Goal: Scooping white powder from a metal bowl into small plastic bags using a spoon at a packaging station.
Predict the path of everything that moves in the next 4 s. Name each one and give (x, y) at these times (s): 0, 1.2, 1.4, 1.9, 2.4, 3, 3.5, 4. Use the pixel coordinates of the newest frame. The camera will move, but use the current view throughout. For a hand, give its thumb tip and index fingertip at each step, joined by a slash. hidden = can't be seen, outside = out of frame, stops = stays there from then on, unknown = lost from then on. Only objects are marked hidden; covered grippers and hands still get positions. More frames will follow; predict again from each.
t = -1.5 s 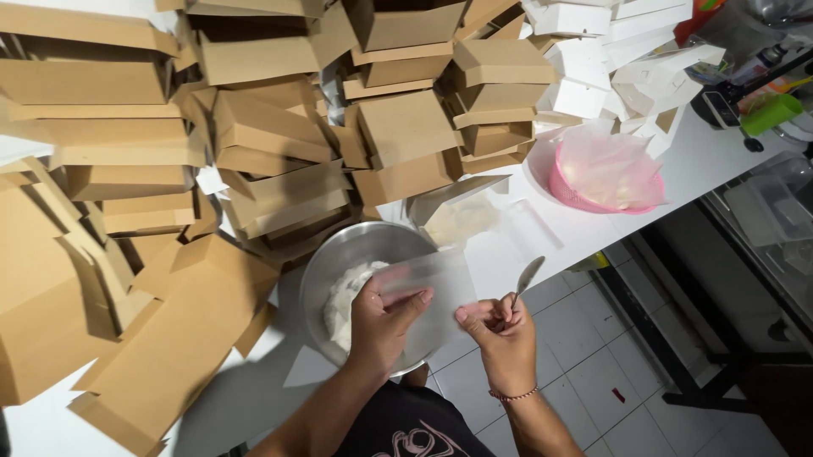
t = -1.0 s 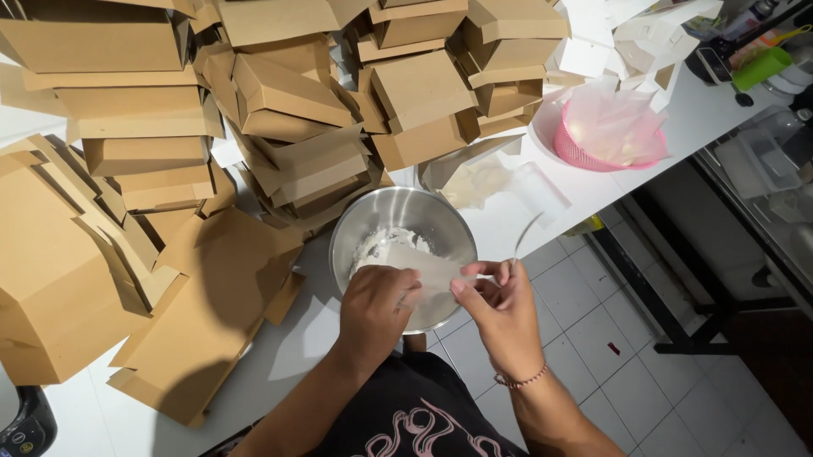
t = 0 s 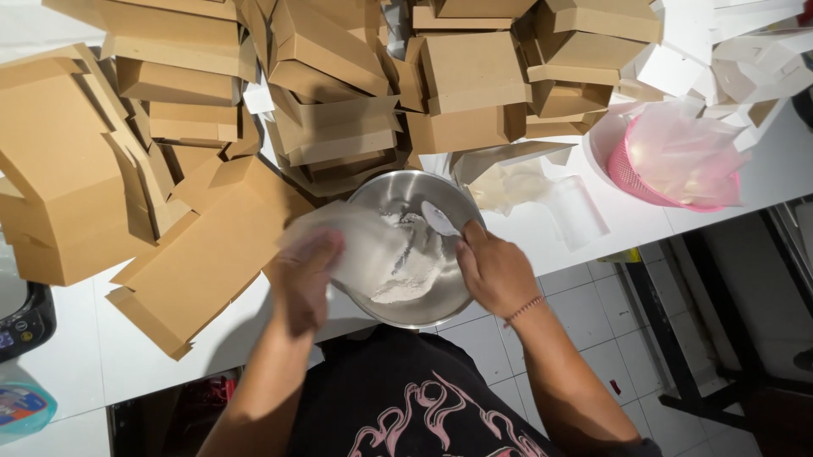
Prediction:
metal spoon: (442, 222) (412, 232) (412, 239) (415, 258) (401, 264) (453, 233) (434, 237) (459, 228)
small clear plastic bag: (343, 248) (301, 267) (309, 266) (318, 254) (332, 228) (405, 231) (409, 234) (398, 233)
left hand: (339, 232)/(331, 225) (299, 255)/(298, 251) (306, 253)/(307, 247) (309, 244)/(306, 236) (328, 218)/(329, 218) (404, 217)/(392, 221) (391, 227)/(420, 223) (396, 247)/(431, 243)
right hand: (460, 242)/(464, 246) (428, 225)/(423, 227) (421, 220)/(422, 222) (434, 267)/(429, 274) (429, 261)/(414, 259) (488, 236)/(466, 231) (464, 244)/(454, 235) (504, 240)/(493, 233)

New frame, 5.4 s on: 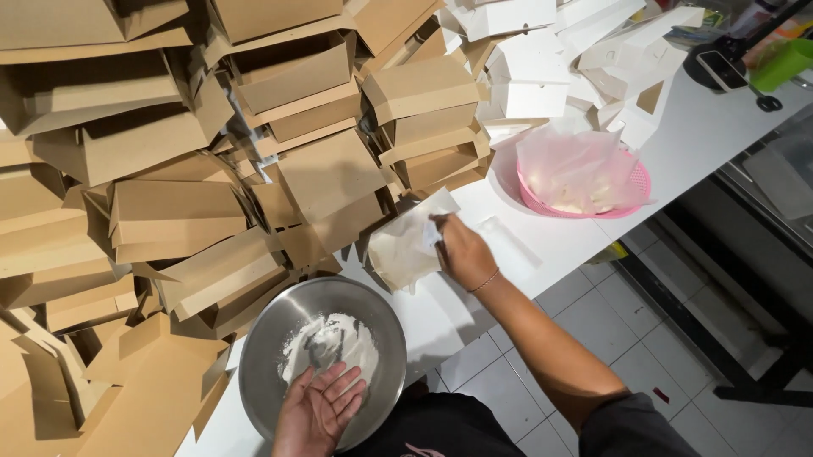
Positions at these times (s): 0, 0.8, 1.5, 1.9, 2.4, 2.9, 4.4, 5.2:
metal spoon: (434, 227) (540, 232) (552, 236) (559, 239) (577, 269) (538, 335) (321, 352) (408, 364)
metal bowl of white powder: (323, 362) (323, 362) (323, 362) (323, 362) (323, 362) (323, 362) (323, 362) (317, 406)
small clear plastic bag: hidden (512, 242) (514, 247) (514, 250) (505, 249) (402, 333) (192, 432) outside
left hand: (311, 367)/(345, 367) (290, 376)/(319, 371) (279, 377)/(309, 370) (283, 369)/(311, 364) (316, 361)/(329, 352) (389, 350)/(365, 307) (175, 424)/(164, 424) outside
right hand: (442, 236)/(437, 228) (532, 265)/(544, 261) (545, 264)/(549, 266) (548, 268)/(557, 270) (548, 266)/(574, 280) (464, 363)/(501, 377) (340, 360)/(354, 376) (390, 420)/(395, 401)

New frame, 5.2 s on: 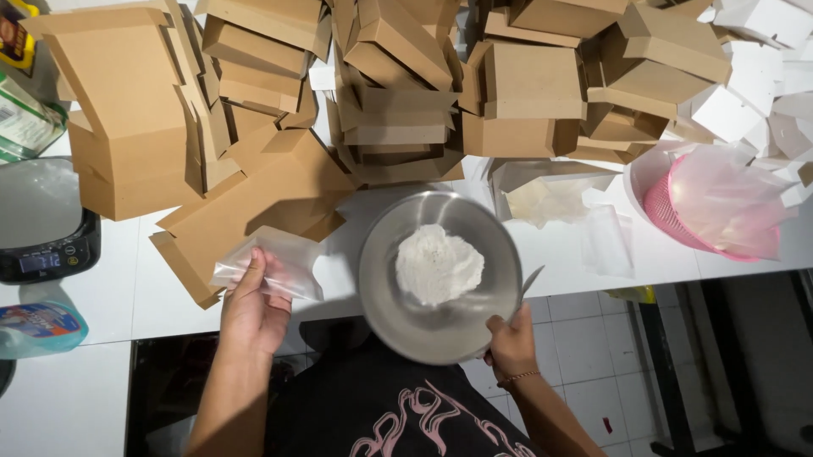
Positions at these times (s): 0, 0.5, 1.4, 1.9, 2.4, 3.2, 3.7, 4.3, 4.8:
metal spoon: (530, 283) (529, 274) (458, 236) (433, 241) (422, 272) (474, 243) (458, 234) (477, 234) (433, 262)
metal bowl of white powder: (440, 277) (439, 250) (428, 250) stops
small clear plastic bag: (271, 265) (291, 242) (296, 270) (281, 272) (328, 246) (435, 247) (438, 241) (416, 242) (388, 262)
left hand: (259, 248)/(261, 254) (275, 223)/(280, 227) (280, 251)/(278, 252) (274, 256)/(272, 259) (321, 228)/(327, 230) (434, 223)/(424, 227) (422, 227)/(445, 221) (404, 247)/(439, 242) (383, 255)/(393, 247)
right hand: (492, 319)/(498, 307) (486, 301)/(496, 293) (480, 257)/(483, 251) (438, 252)/(428, 249) (452, 270)/(434, 269) (518, 251)/(495, 240) (500, 248)/(490, 244) (521, 244)/(508, 235) (454, 276)/(450, 275)

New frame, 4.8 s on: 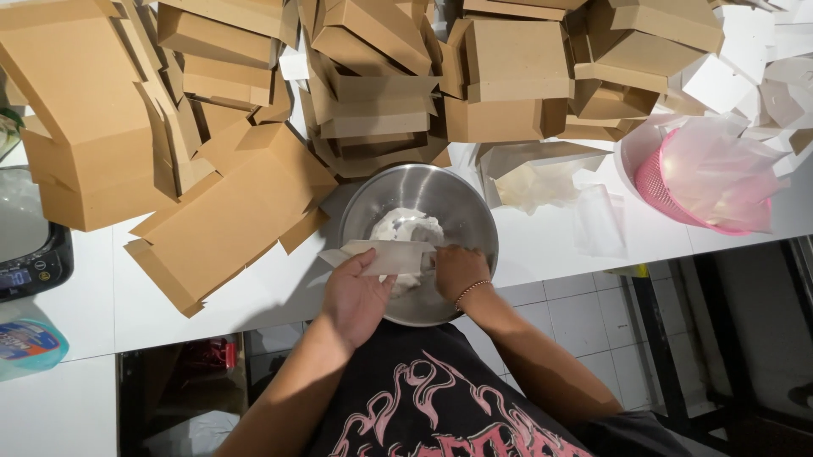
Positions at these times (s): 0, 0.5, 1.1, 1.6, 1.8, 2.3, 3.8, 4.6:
metal spoon: (424, 255) (459, 265) (462, 260) (434, 250) (437, 274) (580, 192) (635, 222) (645, 229)
small clear plastic bag: (379, 258) (396, 252) (421, 269) (411, 268) (413, 279) (572, 183) (539, 183) (539, 183)
left hand: (371, 253)/(381, 244) (374, 236)/(387, 224) (400, 244)/(417, 229) (408, 249)/(439, 238) (394, 249)/(440, 266) (435, 229)/(470, 244) (351, 239)/(379, 241) (336, 239)/(372, 244)
right hand: (446, 268)/(442, 267) (499, 269)/(486, 267) (496, 265)/(481, 265) (448, 284)/(448, 243) (467, 270)/(458, 265) (628, 181)/(617, 174) (621, 238)/(632, 241) (643, 240)/(639, 243)

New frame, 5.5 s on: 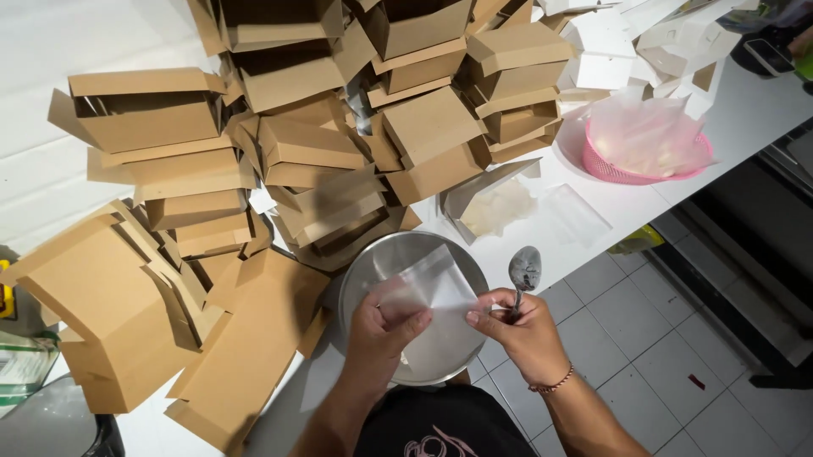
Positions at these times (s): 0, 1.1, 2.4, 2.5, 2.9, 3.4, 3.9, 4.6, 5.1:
metal spoon: (523, 273) (504, 254) (413, 306) (414, 271) (409, 289) (393, 311) (427, 279) (436, 276) (437, 267)
small clear plastic bag: (429, 300) (435, 299) (274, 366) (278, 370) (287, 348) (290, 319) (361, 275) (408, 274) (403, 279)
left hand: (430, 316)/(413, 278) (354, 297)/(398, 267) (268, 377)/(266, 380) (270, 375)/(268, 377) (276, 351)/(277, 355) (278, 319)/(279, 322) (347, 276)/(351, 276) (393, 280)/(406, 267) (401, 291)/(414, 278)
right hand: (468, 317)/(472, 312) (474, 282)/(475, 282) (420, 285)/(418, 297) (422, 263)/(421, 269) (439, 285)/(442, 292) (416, 314)/(405, 313) (459, 277)/(443, 273) (474, 274)/(459, 270) (481, 276)/(461, 266)

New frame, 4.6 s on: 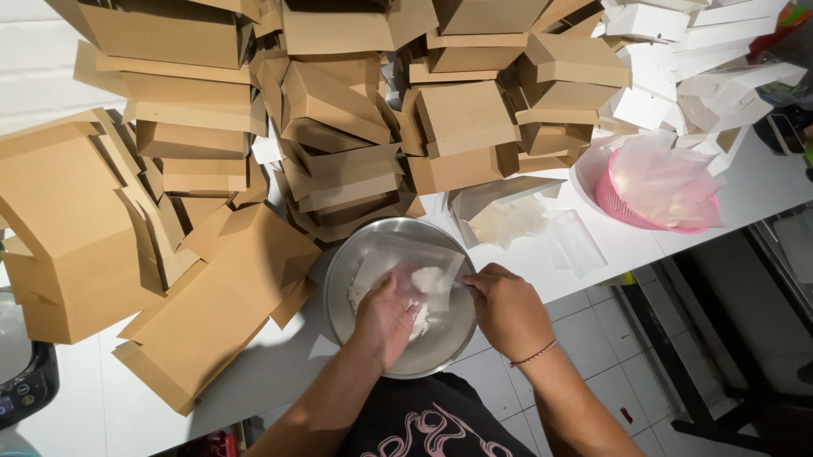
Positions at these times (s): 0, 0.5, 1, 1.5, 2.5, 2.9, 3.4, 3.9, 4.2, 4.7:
metal spoon: (438, 281) (445, 274) (424, 298) (437, 298) (372, 301) (431, 236) (403, 284) (397, 307) (429, 295) (433, 269)
small clear plastic bag: (409, 270) (401, 274) (434, 323) (426, 308) (375, 317) (336, 288) (323, 302) (324, 304) (356, 284) (399, 273)
left hand: (392, 274)/(408, 263) (397, 287)/(412, 275) (416, 313)/(440, 310) (400, 290)/(438, 316) (320, 296)/(353, 289) (283, 268)/(321, 254) (271, 286)/(309, 269) (272, 286)/(314, 272) (296, 266)/(333, 262) (355, 259)/(379, 264)
right hand: (479, 289)/(463, 280) (490, 294)/(472, 279) (453, 329)/(439, 295) (460, 303)/(455, 302) (392, 299)/(389, 297) (480, 256)/(459, 240) (433, 288)/(426, 279) (416, 307)/(408, 306) (467, 285)/(453, 289) (496, 286)/(458, 262)

